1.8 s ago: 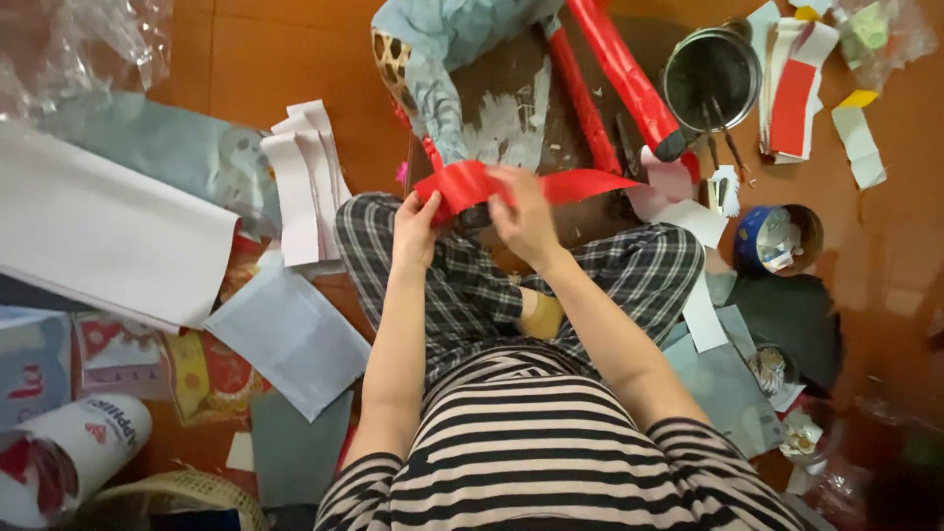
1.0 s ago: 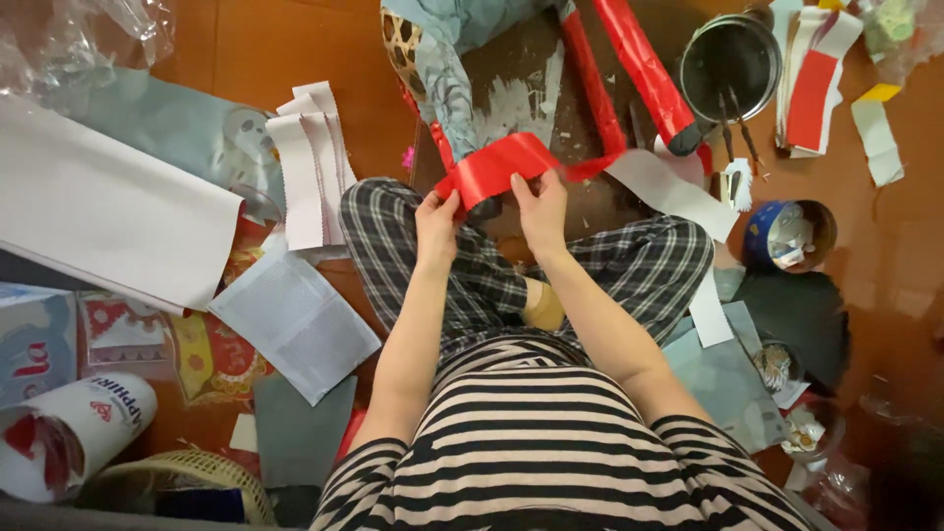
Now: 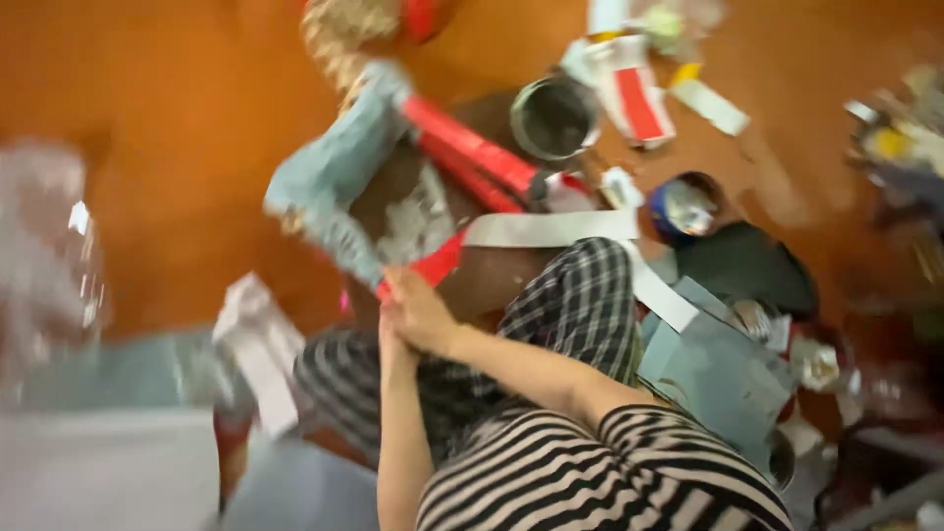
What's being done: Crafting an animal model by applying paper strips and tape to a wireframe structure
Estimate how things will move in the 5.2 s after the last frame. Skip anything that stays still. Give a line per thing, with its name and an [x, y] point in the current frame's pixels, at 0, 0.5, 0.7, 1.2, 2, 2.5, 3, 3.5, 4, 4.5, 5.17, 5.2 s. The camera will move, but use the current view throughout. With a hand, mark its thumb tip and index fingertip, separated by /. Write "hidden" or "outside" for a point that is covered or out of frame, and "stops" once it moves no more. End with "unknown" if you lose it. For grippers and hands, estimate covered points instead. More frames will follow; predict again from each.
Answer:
woven animal model with red legs: [339, 162] [334, 173] [330, 182] [337, 172] [329, 169] [324, 175] [310, 198] [323, 188] [311, 184] [320, 179] [282, 175] [287, 175]
long red paper strip with white back: [443, 258] [392, 317] [360, 328] [364, 235] [439, 217] [438, 217] [389, 269] [295, 233] [388, 254] [408, 251] [197, 263] [203, 256]
left hand: [388, 305]/[391, 295] [373, 323]/[383, 300] [364, 337]/[321, 335] [401, 269]/[366, 242] [408, 284]/[396, 284] [411, 289]/[385, 287] [396, 306]/[341, 300] [356, 248]/[318, 224] [384, 283]/[343, 284] [391, 283]/[350, 279] [247, 246]/[183, 248] [268, 239]/[207, 234]
right hand: [370, 304]/[374, 288] [362, 321]/[362, 308] [361, 319]/[363, 309] [387, 276]/[380, 289] [483, 163]/[481, 155] [395, 306]/[395, 288] [352, 312]/[362, 301] [368, 276]/[367, 267] [411, 218]/[416, 220] [351, 285]/[373, 279] [317, 292]/[310, 242] [319, 289]/[314, 252]

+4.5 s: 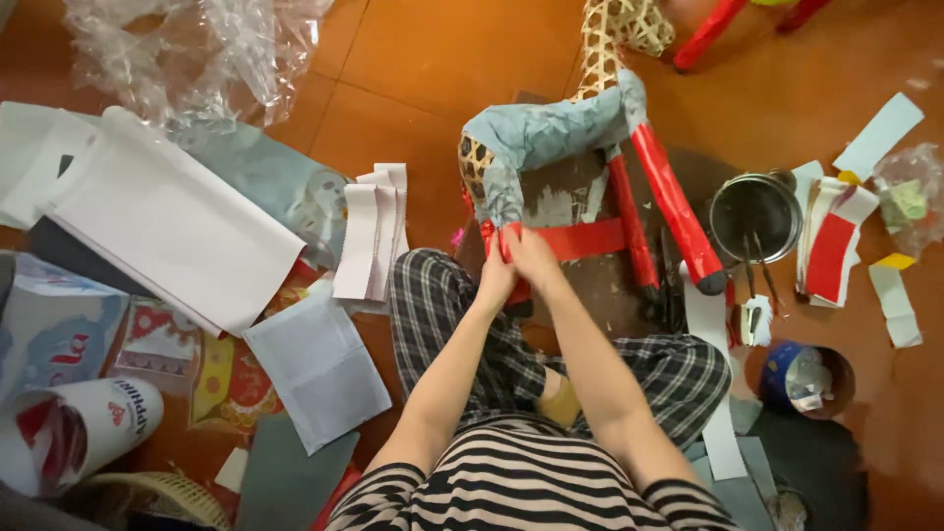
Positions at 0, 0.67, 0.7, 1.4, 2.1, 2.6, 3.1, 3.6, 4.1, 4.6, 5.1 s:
woven animal model with red legs: [546, 133] [535, 108] [538, 111] [532, 133] [535, 128] [538, 130] [538, 126] [532, 154] [544, 76] [402, 39] [421, 61]
long red paper strip with white back: [563, 240] [440, 127] [445, 125] [530, 214] [500, 221] [445, 196] [464, 162] [495, 247] hidden hidden hidden
left hand: [532, 254]/[499, 226] [479, 142]/[443, 108] [495, 149]/[465, 111] [525, 228]/[477, 202] [524, 238]/[481, 204] [491, 197]/[450, 176] [468, 163]/[467, 137] [477, 165]/[469, 136] [507, 226]/[491, 218] [402, 222]/[353, 188] [400, 228]/[374, 204]
right hand: [502, 232]/[514, 240] [484, 216]/[512, 175] [487, 215]/[507, 185] [575, 207]/[567, 214] [494, 193]/[506, 200] [501, 180]/[489, 205] [498, 176]/[477, 210] [494, 198]/[476, 228] [501, 215]/[516, 173] [457, 242]/[478, 183] [473, 201]/[504, 152]

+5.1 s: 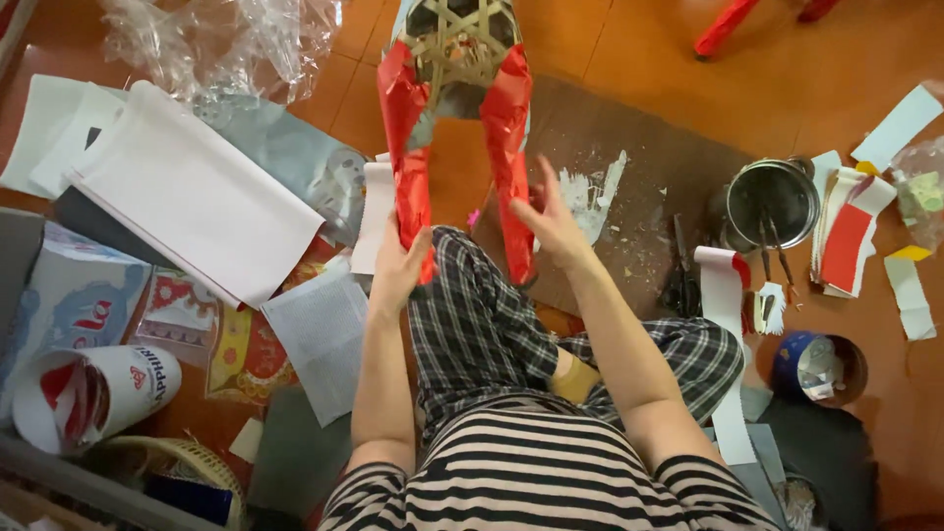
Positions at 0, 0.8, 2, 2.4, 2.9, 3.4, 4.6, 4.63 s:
woven animal model with red legs: [460, 66] [469, 111] [468, 128] [467, 125] [438, 97] [431, 93] [465, 108] [465, 108]
white and red paper strip with serrated edge: [723, 313] [723, 313] [723, 313] [723, 313] [723, 313] [723, 313] [773, 362] [780, 360]
left hand: [431, 231]/[405, 206] [456, 206]/[402, 165] [485, 284]/[452, 238] [477, 287]/[443, 242] [446, 248]/[395, 208] [436, 244]/[390, 208] [560, 367]/[570, 353] [564, 363]/[575, 347]
right hand: [504, 206]/[537, 159] [505, 198]/[532, 120] [523, 294]/[535, 238] [515, 286]/[530, 230] [479, 273]/[499, 221] [474, 263]/[499, 210] [705, 283]/[714, 286] [699, 282]/[707, 286]

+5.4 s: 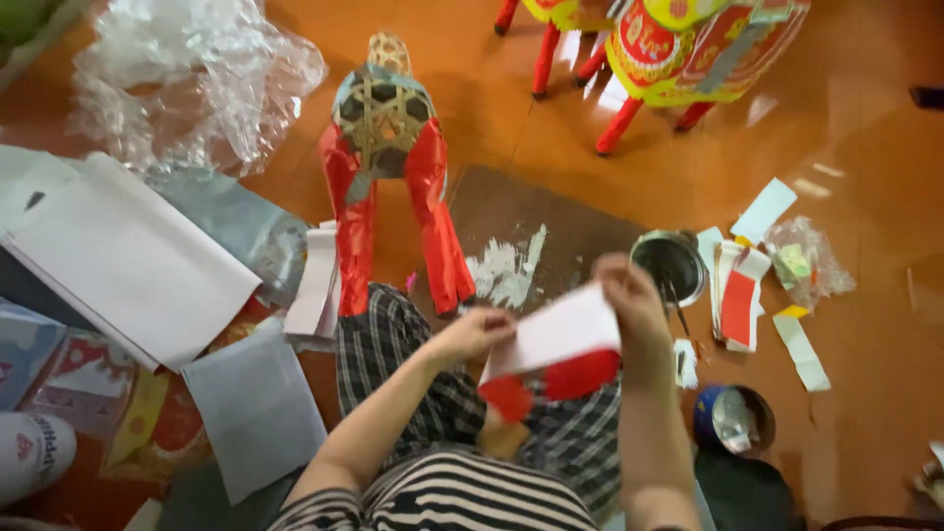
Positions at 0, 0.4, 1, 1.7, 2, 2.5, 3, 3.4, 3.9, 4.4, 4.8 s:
white and red paper strip with serrated edge: [558, 336] [574, 218] [548, 271] [551, 362] [514, 381] [529, 402] [523, 387] [499, 398] [496, 365] [549, 318] [513, 325]
left hand: [512, 338]/[513, 339] [521, 238]/[533, 242] [536, 239]/[542, 245] [531, 330]/[533, 325] [516, 358]/[513, 347] [504, 342]/[489, 349] [510, 349]/[514, 364] [499, 414]/[514, 397] [524, 343]/[533, 285] [492, 379]/[493, 361] [476, 364]/[470, 354]
right hand: [606, 280]/[605, 270] [622, 169]/[610, 159] [596, 225]/[587, 191] [537, 318]/[541, 337] [524, 344]/[538, 361] [550, 332]/[553, 346] [394, 421]/[395, 420] [389, 434]/[394, 446] [540, 353]/[542, 349] [569, 293]/[572, 291] [655, 335]/[655, 335]

